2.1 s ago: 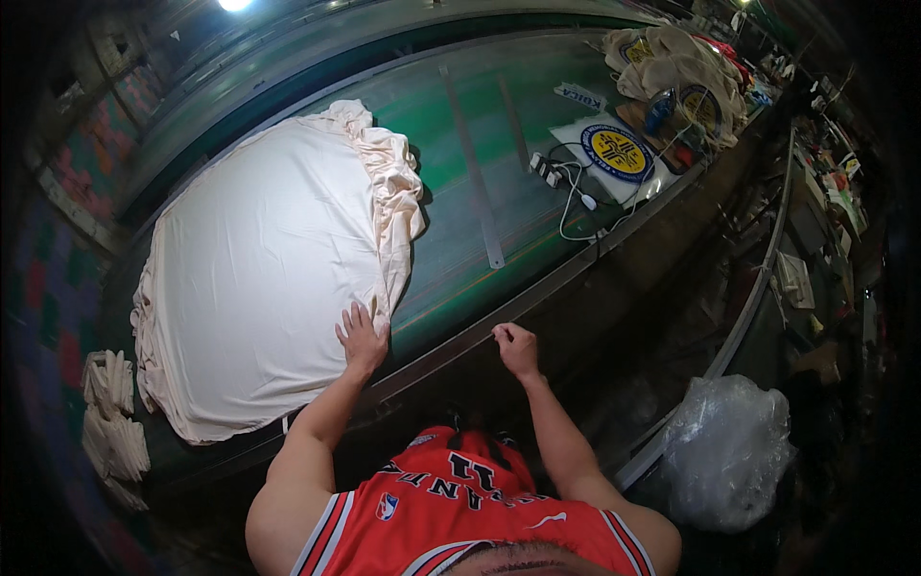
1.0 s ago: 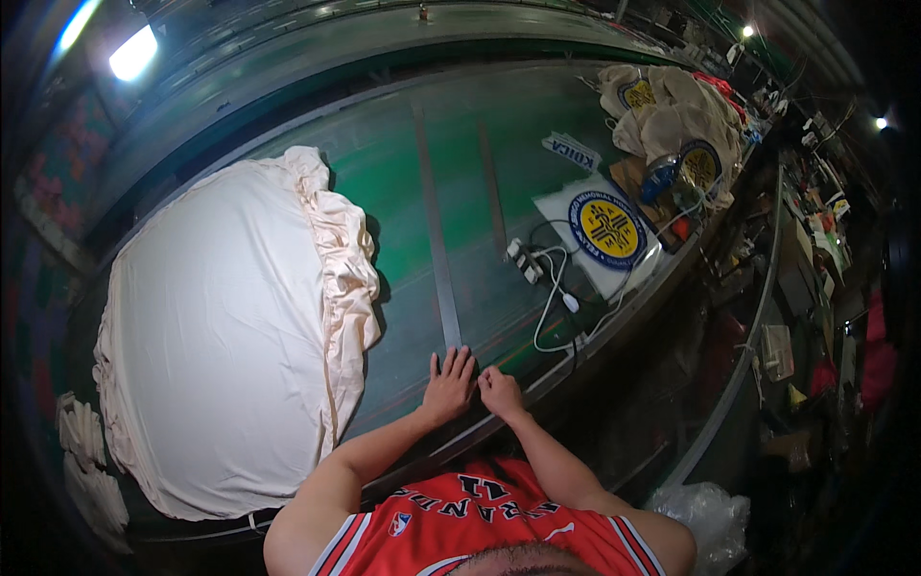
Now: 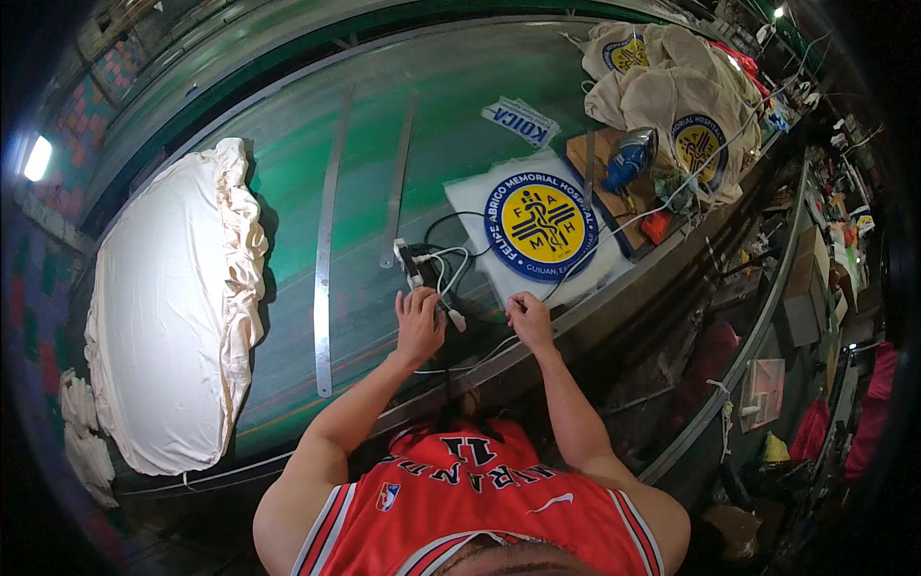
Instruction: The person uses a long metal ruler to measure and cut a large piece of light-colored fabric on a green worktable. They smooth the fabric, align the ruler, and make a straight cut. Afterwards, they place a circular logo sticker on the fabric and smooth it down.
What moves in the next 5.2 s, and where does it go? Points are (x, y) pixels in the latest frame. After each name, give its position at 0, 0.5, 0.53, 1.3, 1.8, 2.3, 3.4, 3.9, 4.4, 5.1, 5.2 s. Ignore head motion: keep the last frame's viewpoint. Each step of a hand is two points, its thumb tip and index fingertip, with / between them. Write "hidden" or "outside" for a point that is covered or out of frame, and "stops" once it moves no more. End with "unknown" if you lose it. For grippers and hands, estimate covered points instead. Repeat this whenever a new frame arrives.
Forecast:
left hand: (441, 316)/(438, 298) (471, 319)/(471, 301) (472, 320)/(471, 301) (433, 344)/(431, 332) (444, 337)/(442, 325) (546, 275)/(544, 266) (491, 269)/(480, 250) (448, 248)/(449, 231) (462, 257)/(456, 247) (506, 232)/(509, 244) (512, 230)/(512, 239)
right hand: (509, 301)/(508, 302) (501, 312)/(503, 309) (501, 313)/(503, 309) (498, 305)/(502, 305) (499, 305)/(502, 304) (583, 235)/(589, 228) (532, 286)/(527, 260) (515, 293)/(510, 266) (515, 281)/(511, 260) (526, 257)/(523, 236) (529, 257)/(527, 237)

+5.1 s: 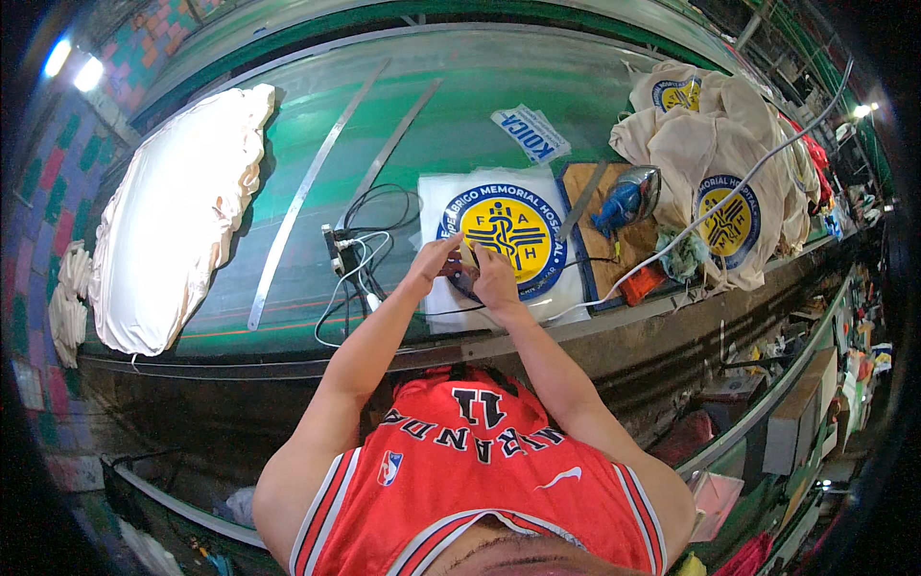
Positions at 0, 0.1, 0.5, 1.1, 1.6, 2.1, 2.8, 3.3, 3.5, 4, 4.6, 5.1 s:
round blue and yellow logo transfer sheet: (502, 239) (503, 238) (508, 230) (357, 213) (215, 290) (175, 340) (187, 283) (193, 247) (193, 249) (234, 221) (221, 228) (158, 265)
shorter steel ruler: (384, 154) (384, 154) (384, 154) (384, 154) (384, 154) (384, 154) (384, 154) (384, 154) (384, 154) (386, 144) (381, 145) (280, 170)
left hand: (458, 237)/(461, 250) (466, 237)/(465, 246) (465, 231)/(463, 233) (317, 211)/(318, 209) (188, 300)/(188, 293) (157, 338)/(157, 333) (166, 287)/(168, 282) (175, 262)/(176, 256) (174, 265)/(177, 263) (215, 230)/(217, 231) (200, 241)/(201, 239) (145, 284)/(145, 279)
right hand: (471, 268)/(474, 246) (472, 269)/(476, 248) (485, 277)/(497, 259) (438, 281)/(441, 275) (335, 316)/(340, 311) (268, 342)/(273, 338) (325, 282)/(327, 282) (315, 257)/(318, 258) (325, 235)/(331, 234) (364, 194)/(385, 186) (366, 172)/(375, 179) (266, 202)/(268, 202)

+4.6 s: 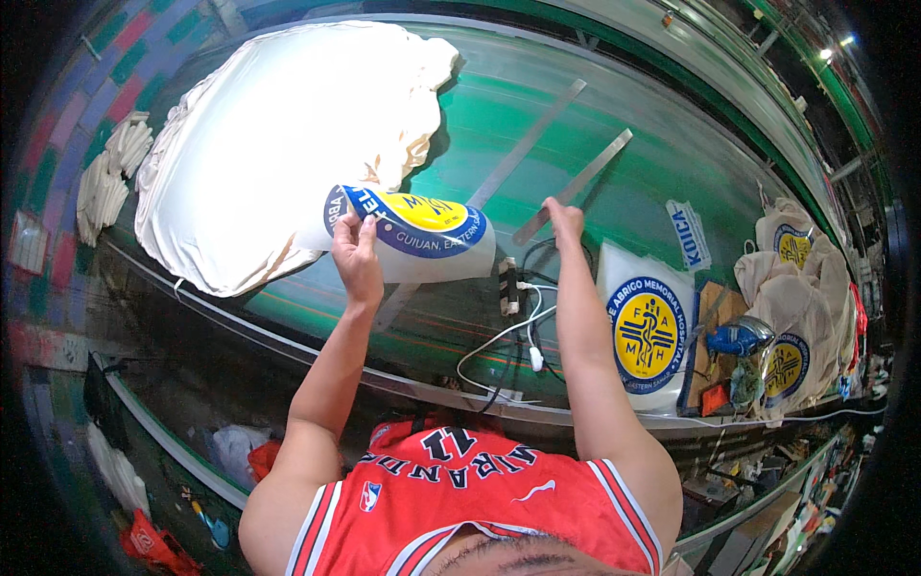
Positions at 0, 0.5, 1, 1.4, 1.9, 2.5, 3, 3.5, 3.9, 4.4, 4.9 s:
round blue and yellow logo transfer sheet: (413, 220) (292, 234) (126, 301) (106, 321) (129, 236) (205, 155) (222, 169) (220, 171) (215, 175) (227, 168) (245, 145)
shorter steel ruler: (574, 186) (495, 175) (280, 220) (257, 223) (258, 209) (270, 171) (271, 181) (258, 194) (249, 213) (261, 200) (274, 183)
left hand: (367, 219)/(369, 217) (259, 242)/(261, 235) (124, 317)/(128, 315) (107, 332)/(111, 328) (125, 225)/(129, 223) (198, 196)/(202, 196) (222, 206)/(221, 200) (209, 193)/(212, 195) (215, 205)/(217, 205) (227, 196)/(232, 196) (238, 166)/(238, 168)
right hand: (549, 206)/(552, 215) (457, 201)/(456, 201) (283, 259)/(281, 260) (263, 265)/(264, 266) (260, 250)/(260, 251) (260, 213)/(259, 213) (260, 224)/(259, 225) (240, 231)/(244, 238) (231, 246)/(233, 252) (240, 237)/(242, 242) (253, 221)/(251, 226)

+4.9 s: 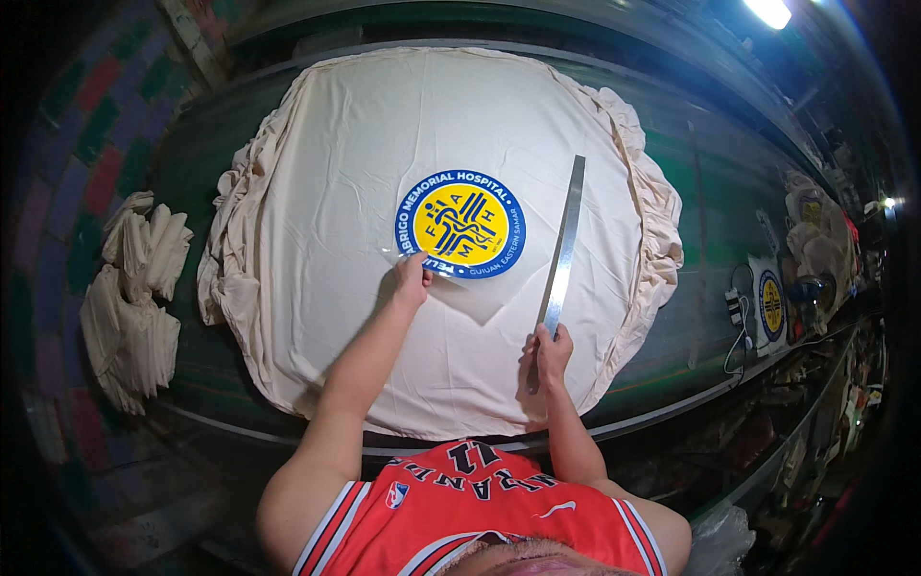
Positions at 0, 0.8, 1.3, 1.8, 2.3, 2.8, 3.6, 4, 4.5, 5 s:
round blue and yellow logo transfer sheet: (460, 225) (437, 165) stops
shorter steel ruler: (558, 274) (554, 240) (538, 254) (515, 298) (523, 300) (533, 266) (516, 264) (510, 293) (491, 327) (482, 333)
left hand: (426, 253)/(426, 255) (436, 202)/(443, 203) (433, 251)/(437, 252) (400, 326)/(402, 319) (442, 304)/(438, 285) (468, 241)/(452, 215) (449, 261)/(427, 237) (450, 353)/(433, 323) (450, 404)/(448, 387) (442, 425)/(443, 419)
right hand: (542, 325)/(541, 332) (537, 292)/(537, 299) (525, 307)/(523, 312) (511, 356)/(510, 363) (515, 360)/(513, 367) (528, 336)/(525, 339) (515, 332)/(512, 331) (506, 354)/(502, 354) (486, 383)/(485, 382) (479, 394)/(479, 388)

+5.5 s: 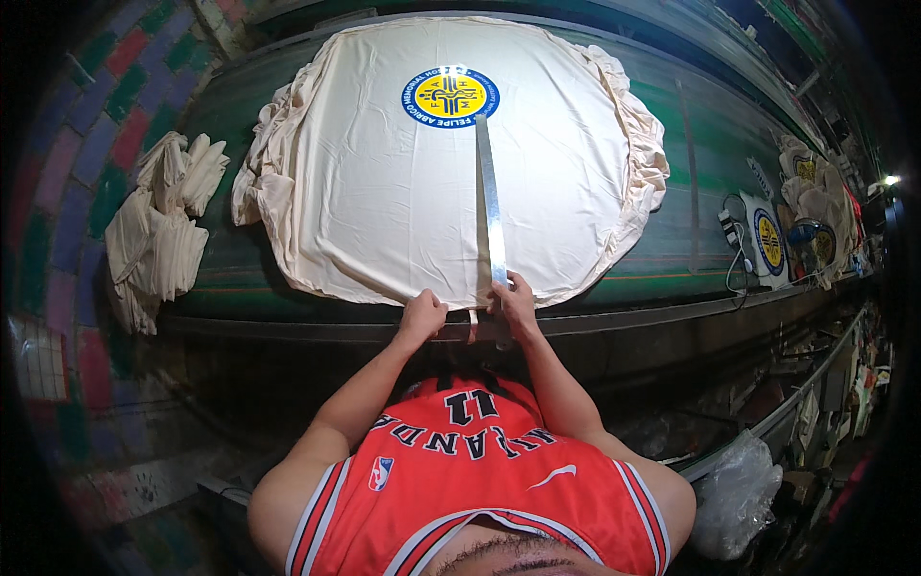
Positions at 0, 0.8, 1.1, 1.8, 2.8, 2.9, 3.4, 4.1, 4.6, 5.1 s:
shorter steel ruler: (495, 229) (494, 239) (489, 245) (474, 256) (470, 262) (471, 262) (471, 268) stops
left hand: (444, 306)/(436, 308) (451, 293)/(446, 291) (451, 292)/(448, 288) (463, 305)/(450, 295) (464, 308)/(451, 296) (464, 310)/(451, 296) (463, 319)/(450, 299) (461, 323)/(450, 303) (459, 328)/(445, 311) (460, 331)/(450, 316)
right hand: (493, 282)/(496, 274) (496, 317)/(498, 289) (493, 323)/(493, 295) (478, 335)/(479, 306) (478, 330)/(483, 308) (478, 329)/(482, 307) (479, 338)/(481, 317) (481, 346)/(482, 326) (478, 343)/(480, 326) (490, 331)/(491, 323)

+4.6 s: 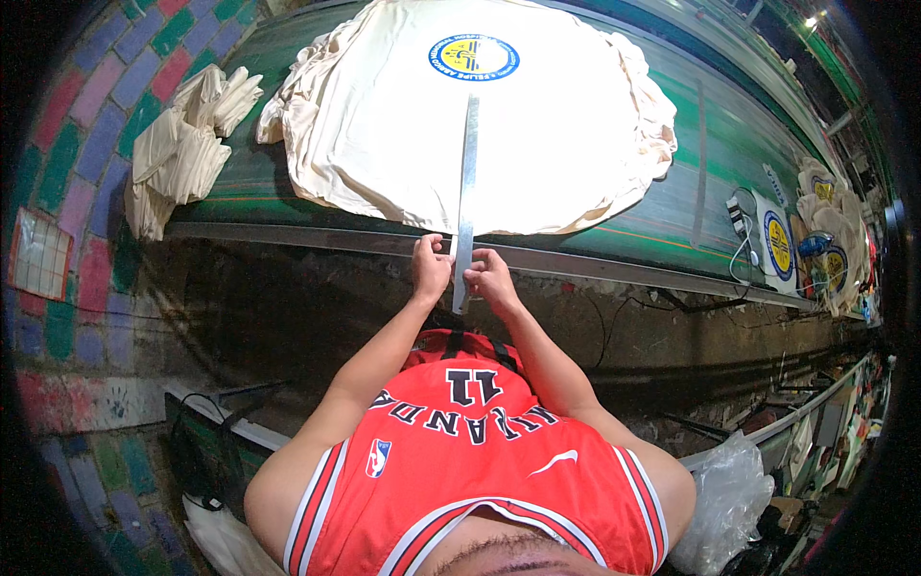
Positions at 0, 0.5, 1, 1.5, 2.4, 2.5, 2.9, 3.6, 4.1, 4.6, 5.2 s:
shorter steel ruler: (468, 203) (467, 202) (468, 198) (466, 193) (469, 171) (470, 170) (469, 169) (467, 169) (469, 172) (473, 170) hidden
left hand: (448, 258)/(437, 237) (450, 261)/(442, 244) (448, 272)/(438, 256) (444, 274)/(438, 260) (431, 131)/(429, 131) (433, 119)/(432, 118) (458, 95)/(456, 85) stops
right hand: (465, 273)/(470, 257) (478, 261)/(481, 255) (468, 249)/(470, 240) (455, 258)/(456, 241) (461, 272)/(457, 246) (461, 273)/(457, 247) (455, 281)/(455, 250) stops

